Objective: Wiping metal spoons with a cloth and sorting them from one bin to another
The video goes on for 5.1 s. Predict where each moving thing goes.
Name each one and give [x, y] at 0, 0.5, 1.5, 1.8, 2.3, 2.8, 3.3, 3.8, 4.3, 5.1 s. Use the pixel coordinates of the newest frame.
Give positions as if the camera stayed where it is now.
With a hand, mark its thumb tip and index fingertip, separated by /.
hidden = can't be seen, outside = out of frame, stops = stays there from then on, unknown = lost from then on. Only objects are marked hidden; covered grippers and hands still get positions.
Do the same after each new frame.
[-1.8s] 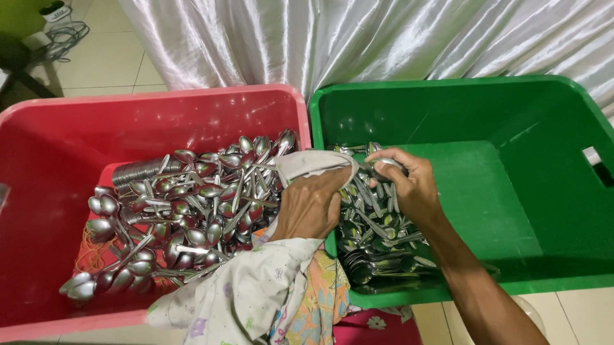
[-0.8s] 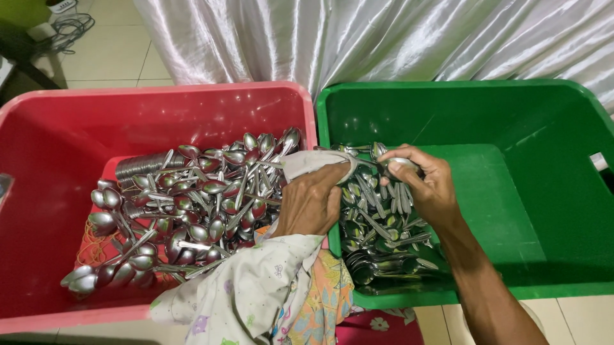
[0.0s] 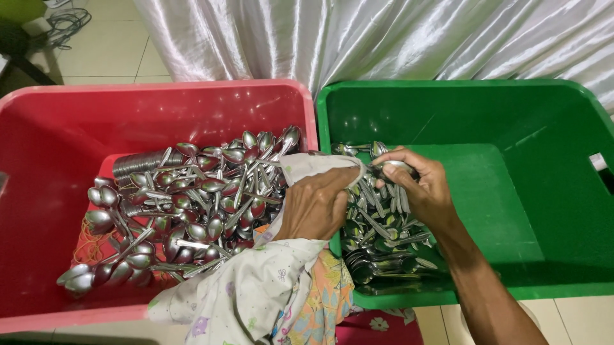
pale floral cloth: [264, 268] [264, 265] [265, 261] [264, 262] [266, 259] [265, 249] [269, 248] [268, 252] [270, 249] [268, 246]
metal spoon: [374, 168] [374, 160] [377, 142] [376, 142] [372, 153] [364, 136] [346, 160] [286, 146] hidden hidden
left hand: [338, 189]/[362, 173] [333, 188]/[349, 168] [315, 178]/[327, 155] [316, 178]/[329, 153] [316, 177]/[324, 147] [320, 164]/[323, 136] [328, 170]/[326, 153] [333, 181]/[337, 158] [329, 174]/[332, 153] [321, 170]/[320, 150]
right hand: [386, 167]/[375, 160] [393, 165]/[382, 158] [413, 157]/[404, 146] [414, 158]/[403, 148] [406, 160]/[393, 152] [401, 153]/[396, 141] [374, 166]/[372, 163] [282, 151]/[285, 145] [369, 143]/[369, 152] [390, 179]/[390, 179]

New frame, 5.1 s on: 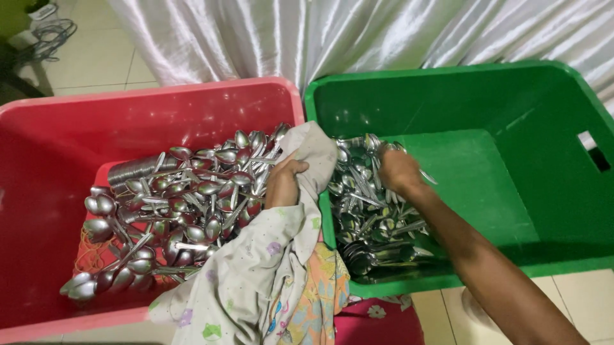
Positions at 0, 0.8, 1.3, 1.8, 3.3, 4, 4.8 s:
metal spoon: hidden [339, 154] [339, 157] [340, 157] [346, 154] [345, 159] [340, 170]
left hand: [310, 165]/[309, 146] [303, 166]/[307, 152] [295, 166]/[296, 162] [280, 167]/[284, 167] [284, 163]/[283, 159] [289, 165]/[283, 139] [302, 175]/[314, 145]
right hand: [381, 170]/[382, 171] [354, 165]/[344, 154] [352, 163]/[342, 155] [357, 164]/[346, 156] [363, 163]/[351, 159] [356, 168]/[347, 175] [356, 176]/[351, 191]

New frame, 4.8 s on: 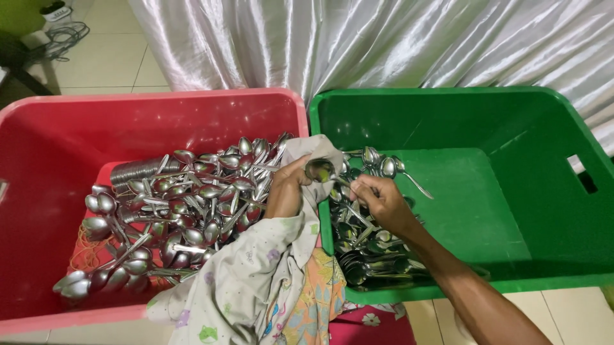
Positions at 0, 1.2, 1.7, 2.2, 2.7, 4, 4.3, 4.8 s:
metal spoon: [342, 180] [349, 161] [352, 172] [382, 141] [335, 154] [345, 154] [319, 132] hidden
left hand: [305, 183]/[317, 155] [325, 186]/[338, 160] [328, 186]/[345, 166] [321, 182]/[329, 161] [323, 176]/[327, 158] [299, 172]/[298, 154] [320, 181]/[318, 166] [315, 182]/[315, 165]
right hand: [356, 186]/[351, 201] [352, 177]/[354, 167] [368, 164]/[360, 167] [385, 158]/[389, 149] [340, 185]/[338, 181] [381, 152]/[380, 161] [348, 122]/[344, 125] [338, 122]/[341, 133]

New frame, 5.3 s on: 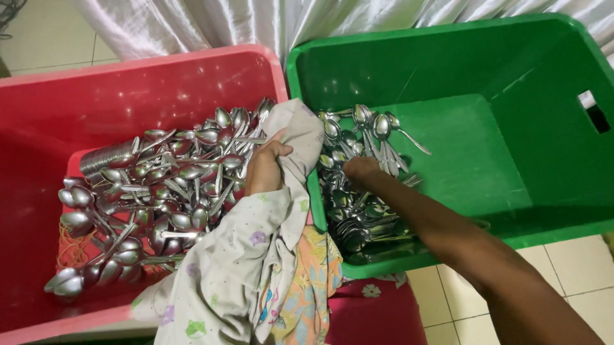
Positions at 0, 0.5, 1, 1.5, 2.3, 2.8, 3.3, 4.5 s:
pale floral cloth: [249, 231] [247, 230] [244, 228] [240, 228] [237, 223] [246, 229] stops
metal spoon: hidden [353, 105] [323, 126] [320, 130] [322, 132] [324, 131] [328, 127] [322, 135]
left hand: [294, 151]/[293, 127] [292, 144]/[291, 122] [287, 140]/[283, 117] [276, 135]/[277, 126] [261, 142]/[264, 142] [295, 148]/[294, 117] [293, 151]/[291, 120] [280, 150]/[279, 121]
right hand: [353, 180]/[355, 176] [361, 109]/[349, 101] [338, 137]/[327, 126] [338, 138]/[325, 130] [336, 138]/[325, 129] [334, 139]/[330, 159] [338, 136]/[336, 154] [329, 140]/[330, 145]

